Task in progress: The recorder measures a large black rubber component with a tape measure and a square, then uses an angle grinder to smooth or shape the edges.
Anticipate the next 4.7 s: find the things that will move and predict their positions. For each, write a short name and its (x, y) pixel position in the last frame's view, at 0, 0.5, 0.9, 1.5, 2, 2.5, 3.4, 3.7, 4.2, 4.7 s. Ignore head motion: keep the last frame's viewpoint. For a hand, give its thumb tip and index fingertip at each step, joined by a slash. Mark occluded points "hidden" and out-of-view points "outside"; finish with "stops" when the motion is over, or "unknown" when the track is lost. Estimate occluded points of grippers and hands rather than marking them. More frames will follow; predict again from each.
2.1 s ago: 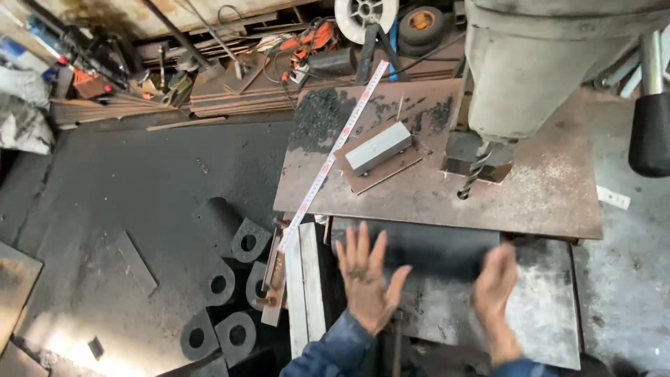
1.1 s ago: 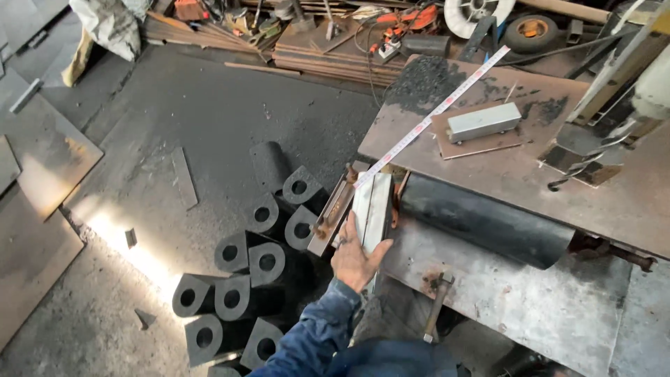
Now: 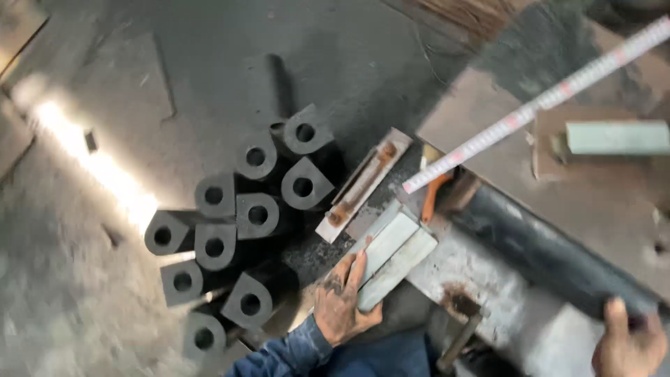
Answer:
black D-shaped rubber block: (550, 257) (544, 255) (560, 237) (550, 238) (544, 217) (536, 218) (568, 327) (562, 321) outside outside
bundle of pale square metal tubes: (389, 257) (374, 261) (389, 237) (389, 238) (391, 221) (386, 220) (375, 221) (374, 215) stops
left hand: (376, 304)/(358, 253) (359, 296)/(360, 237) (381, 272)/(391, 211) (389, 274)/(392, 212) (391, 257)/(393, 199) (392, 254)/(378, 199) (413, 229)/(381, 196) (508, 243)/(487, 220) outside outside
right hand: (608, 307)/(618, 305) (600, 296)/(614, 292) (618, 290)/(633, 279) (613, 294)/(632, 286) (597, 265)/(621, 260) (584, 259)/(605, 249) outside outside outside outside

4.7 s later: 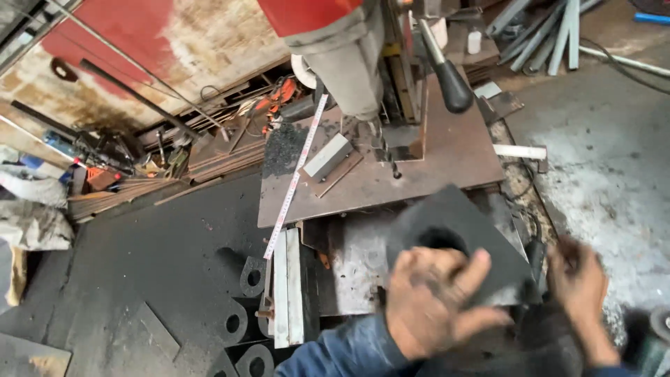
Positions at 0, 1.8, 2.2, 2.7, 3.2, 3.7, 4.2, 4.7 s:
black D-shaped rubber block: (461, 246) (475, 279) (482, 280) (469, 268) (456, 287) (463, 292) (465, 292) (453, 277)
steel try square: hidden (596, 222) (523, 238) (527, 232) (571, 247) (595, 256) (584, 250) (545, 246)
left hand: (492, 312)/(472, 249) (422, 205)/(430, 183) (440, 209)/(446, 190) (439, 209)/(445, 193) (441, 230)/(451, 215) (448, 237)/(460, 222) (451, 235)/(461, 219) (441, 223)/(454, 204)
right hand: (550, 251)/(562, 247) outside (627, 311)/(636, 313) (632, 313)/(637, 322) outside outside outside (635, 328)/(647, 324)

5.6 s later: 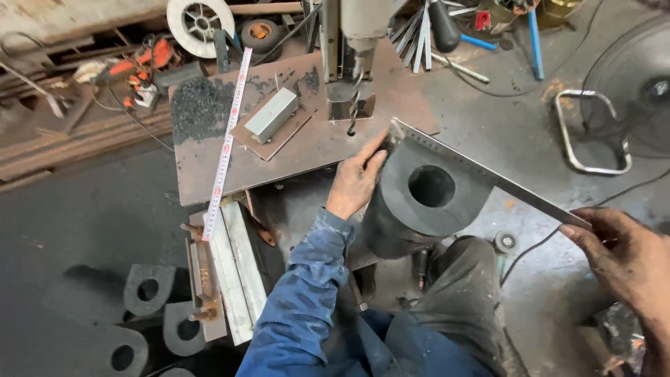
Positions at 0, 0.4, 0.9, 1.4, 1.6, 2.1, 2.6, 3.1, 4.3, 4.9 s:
black D-shaped rubber block: (424, 199) (432, 196) (472, 206) (472, 206) (472, 206) (472, 206) (449, 205) (433, 207) (429, 194) (431, 179)
steel try square: (476, 171) (481, 167) (478, 186) (384, 226) (463, 107) (433, 135) (459, 167) (473, 163) (472, 143) (456, 128)
left hand: (383, 155)/(383, 133) (382, 152)/(379, 129) (390, 141)/(386, 136) (393, 134)/(382, 127) (442, 113)/(444, 102) (500, 177)/(543, 174) (408, 178)/(407, 159) (404, 184)/(411, 164) (388, 186)/(397, 166) (369, 203)/(371, 188)
right hand: (566, 230)/(581, 217) (573, 226)/(583, 225) (561, 257)/(567, 261) (470, 319)/(477, 298) (520, 266)/(525, 237) (521, 220)/(538, 202) (508, 220)/(515, 217) (516, 234)/(520, 227) (501, 211)/(509, 205) (495, 187)/(496, 182)

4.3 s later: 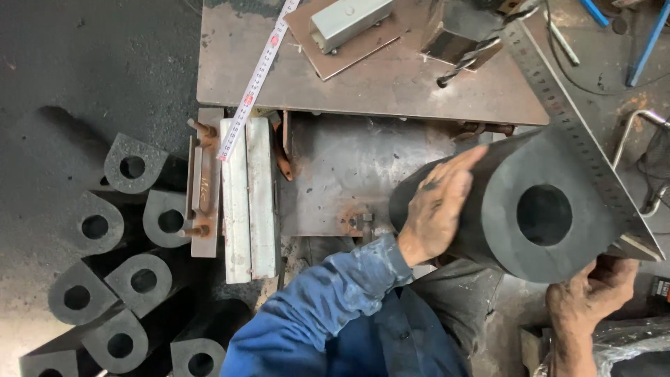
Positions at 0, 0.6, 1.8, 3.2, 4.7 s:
black D-shaped rubber block: (518, 209) (518, 180) (533, 196) (474, 139) (474, 139)
steel try square: (588, 147) (578, 120) (518, 177) (615, 139) (585, 70)
left hand: (459, 176)/(478, 150) (418, 183)/(422, 161) (463, 185)/(464, 146) (453, 233)/(435, 176) (459, 258)/(443, 198)
right hand: (587, 249)/(599, 244) (594, 217)/(597, 210) (532, 266)/(541, 270) (564, 224)/(577, 215) (558, 177)/(565, 187)

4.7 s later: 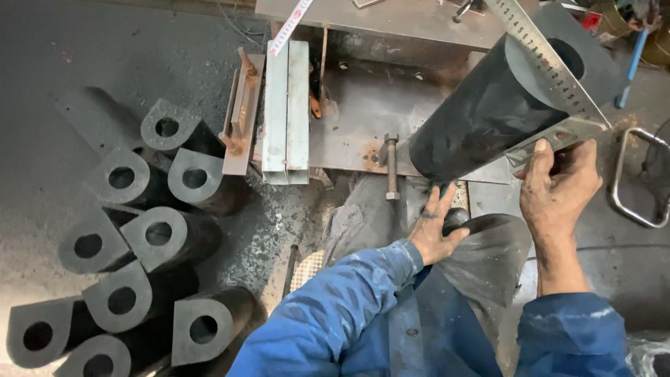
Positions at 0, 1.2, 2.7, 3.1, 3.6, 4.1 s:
black D-shaped rubber block: (502, 105) (502, 105) (576, 120) (554, 135) (532, 148) (586, 99)
steel try square: (555, 73) (554, 87) hidden (577, 117) (497, 87) hidden
left hand: (464, 234)/(450, 184) (439, 224)/(433, 208) (583, 153)/(619, 112) (579, 167)/(599, 124) (532, 157)/(555, 149) (611, 136)/(618, 93)
right hand: (543, 146)/(547, 154) (543, 160)/(546, 162) unknown

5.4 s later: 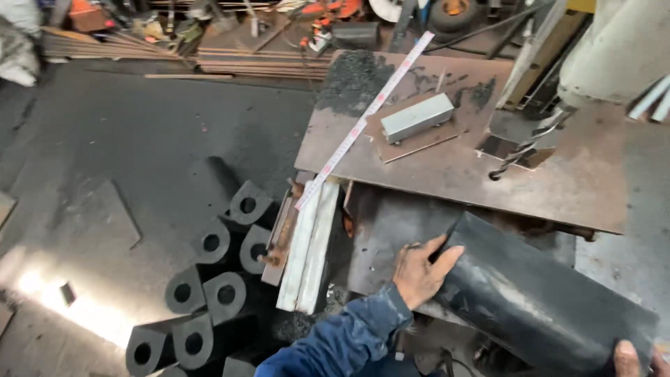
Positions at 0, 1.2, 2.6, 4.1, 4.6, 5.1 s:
black D-shaped rubber block: (544, 298) (446, 246) (433, 253) (471, 253) (476, 247) (471, 248)
square metal tube on rusty plate: (416, 121) (416, 121) (416, 121) (525, 265) (510, 241) (507, 243)
left hand: (455, 259)/(450, 239) (417, 230)/(406, 206) (442, 225)/(431, 194) (433, 224)/(430, 203) stops
right hand: (646, 342)/(663, 342) (503, 244)/(509, 234) (435, 179)/(434, 150) (528, 288)/(540, 272) (543, 240)/(542, 234) (607, 227)/(595, 222)

